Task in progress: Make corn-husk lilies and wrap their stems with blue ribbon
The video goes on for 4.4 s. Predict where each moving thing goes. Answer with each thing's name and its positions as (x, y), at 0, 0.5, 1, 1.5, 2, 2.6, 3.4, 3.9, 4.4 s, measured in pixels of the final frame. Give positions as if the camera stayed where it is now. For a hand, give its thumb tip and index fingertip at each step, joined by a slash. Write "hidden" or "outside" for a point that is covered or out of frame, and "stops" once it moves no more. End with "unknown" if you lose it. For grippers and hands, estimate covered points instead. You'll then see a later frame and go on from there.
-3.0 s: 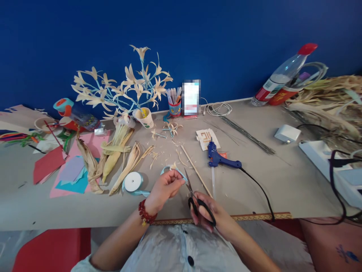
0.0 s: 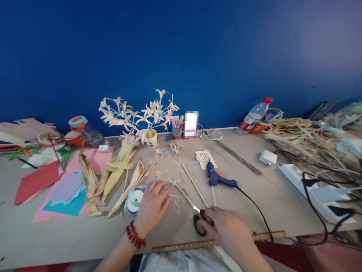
corn-husk lily with blue stem: (175, 183) (173, 184) (181, 174) (184, 172) (183, 172) (180, 175) (171, 174) (171, 175) (167, 173)
blue hot glue gun: (216, 178) (216, 178) (216, 178) (216, 178) (216, 178) (216, 178) (215, 176) (228, 161) (219, 194)
left hand: (168, 196)/(171, 193) (165, 198)/(167, 198) (181, 190)/(182, 195) (183, 190)/(183, 194) (185, 189)/(184, 196) (183, 192)/(183, 189) (177, 182)/(174, 181) (175, 183)/(173, 184) (175, 177)/(173, 176)
right hand: (204, 218)/(208, 221) (180, 190)/(180, 190) (182, 179)/(185, 183) (181, 183)/(186, 185) (182, 183)/(186, 186) (181, 185)/(181, 185) (226, 183)/(215, 172) (226, 162)/(223, 167) (218, 200)/(216, 192)

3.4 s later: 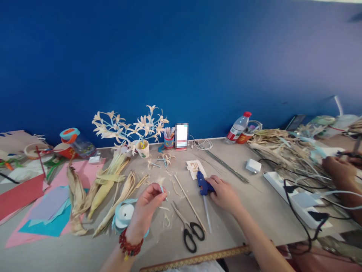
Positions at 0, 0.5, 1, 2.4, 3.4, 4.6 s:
corn-husk lily with blue stem: (160, 185) (160, 186) (155, 184) (154, 197) (154, 189) (156, 191)
blue hot glue gun: (205, 185) (216, 170) (206, 203) (197, 219) (212, 214) (208, 209)
right hand: (215, 192)/(205, 181) (213, 171)/(211, 176) (204, 209)/(202, 201) (199, 216)/(194, 211) (201, 215)/(199, 216) (196, 213)/(196, 220)

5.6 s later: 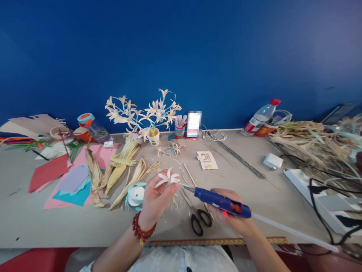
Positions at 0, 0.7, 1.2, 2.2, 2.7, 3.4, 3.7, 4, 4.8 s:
corn-husk lily with blue stem: (169, 179) (168, 180) (168, 180) (168, 179) (168, 178) (166, 176) (166, 176) (166, 177) (161, 175)
blue hot glue gun: (222, 203) (222, 204) (221, 205) (223, 206) (226, 205) (225, 207) (225, 208) (224, 211) (217, 174)
left hand: (178, 184)/(175, 183) (177, 185)/(174, 181) (177, 184)/(174, 181) (176, 184)/(174, 181) (176, 183)/(173, 181) (174, 182)/(171, 179) (175, 182)/(171, 181) (174, 181)/(171, 182) (169, 180)/(167, 180)
right hand: (208, 203)/(213, 209) (209, 203)/(216, 211) (209, 204)/(216, 213) (208, 205)/(214, 211) (210, 205)/(214, 209) (210, 208)/(214, 211) (213, 210)/(215, 213) (215, 215)/(217, 214) (224, 179)/(221, 174)

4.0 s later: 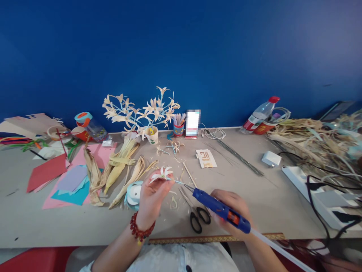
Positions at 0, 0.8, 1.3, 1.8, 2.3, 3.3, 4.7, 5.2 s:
corn-husk lily with blue stem: (164, 175) (159, 174) (152, 171) (156, 171) (158, 171) (161, 180) (161, 190) (161, 192)
blue hot glue gun: (221, 209) (215, 172) (217, 176) stops
thin wooden stick: (189, 175) (189, 175) (189, 175) (195, 179) (194, 191) (194, 190) (202, 201) (200, 199)
left hand: (172, 180)/(169, 180) (168, 179)/(165, 179) (160, 174)/(157, 175) (163, 175)/(161, 175) (166, 176)/(164, 176) (171, 184)/(170, 185) (171, 194)/(171, 196) (171, 196)/(172, 198)
right hand: (213, 212)/(215, 212) (223, 177)/(220, 172) (227, 178)/(221, 175) (197, 178)/(198, 180) (217, 196)/(209, 193) (216, 196)/(209, 192) (217, 202)/(209, 199) (215, 201)/(208, 198)

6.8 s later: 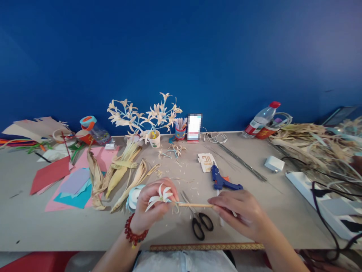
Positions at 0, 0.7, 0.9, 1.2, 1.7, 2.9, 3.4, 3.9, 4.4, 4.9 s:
corn-husk lily with blue stem: (162, 196) (162, 196) (162, 194) (163, 191) (161, 188) (162, 187) (170, 181) (173, 181) (173, 184) (175, 184)
thin wooden stick: (201, 206) (200, 202) (200, 202) (198, 205) (199, 182) (190, 179) stops
left hand: (173, 201)/(173, 203) (171, 199)/(173, 200) (172, 197)/(173, 199) (171, 196)/(173, 198) (169, 193)/(169, 194) (170, 191)/(171, 193) (178, 189)/(176, 190) (177, 185)/(174, 183) (177, 188)/(176, 188) (178, 188)/(177, 185)
right hand: (217, 206)/(210, 204) (217, 204)/(210, 204) (214, 204)/(210, 206) (209, 205)/(216, 220) (208, 190)/(204, 189) (197, 184)/(201, 199) (197, 194)/(194, 199) (186, 196)/(187, 197) (185, 195)/(186, 204) (182, 197)/(184, 201)

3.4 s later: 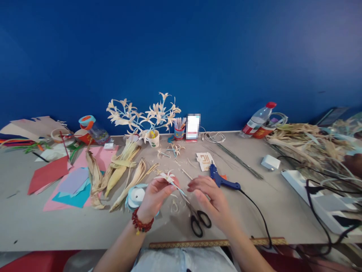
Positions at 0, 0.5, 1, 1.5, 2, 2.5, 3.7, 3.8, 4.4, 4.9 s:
corn-husk lily with blue stem: (169, 179) (172, 179) (172, 182) (174, 182) (179, 185) (181, 188) (183, 186) (182, 185) (184, 184) (189, 192)
left hand: (177, 186)/(175, 188) (176, 182)/(173, 181) (176, 186)/(175, 186) (176, 185)/(176, 183) (180, 189)/(181, 190) (182, 192)/(184, 194) (180, 188)/(181, 188) (180, 187)/(180, 187) (181, 186)/(181, 186) (183, 192)/(183, 191)
right hand: (195, 191)/(192, 196) (185, 194)/(186, 194) (184, 192)/(184, 201) (181, 194)/(182, 198) (183, 193)/(181, 196) (189, 191)/(189, 193) (187, 196)/(187, 202) (186, 195)/(187, 202) (186, 195)/(188, 200) (196, 197)/(194, 197)

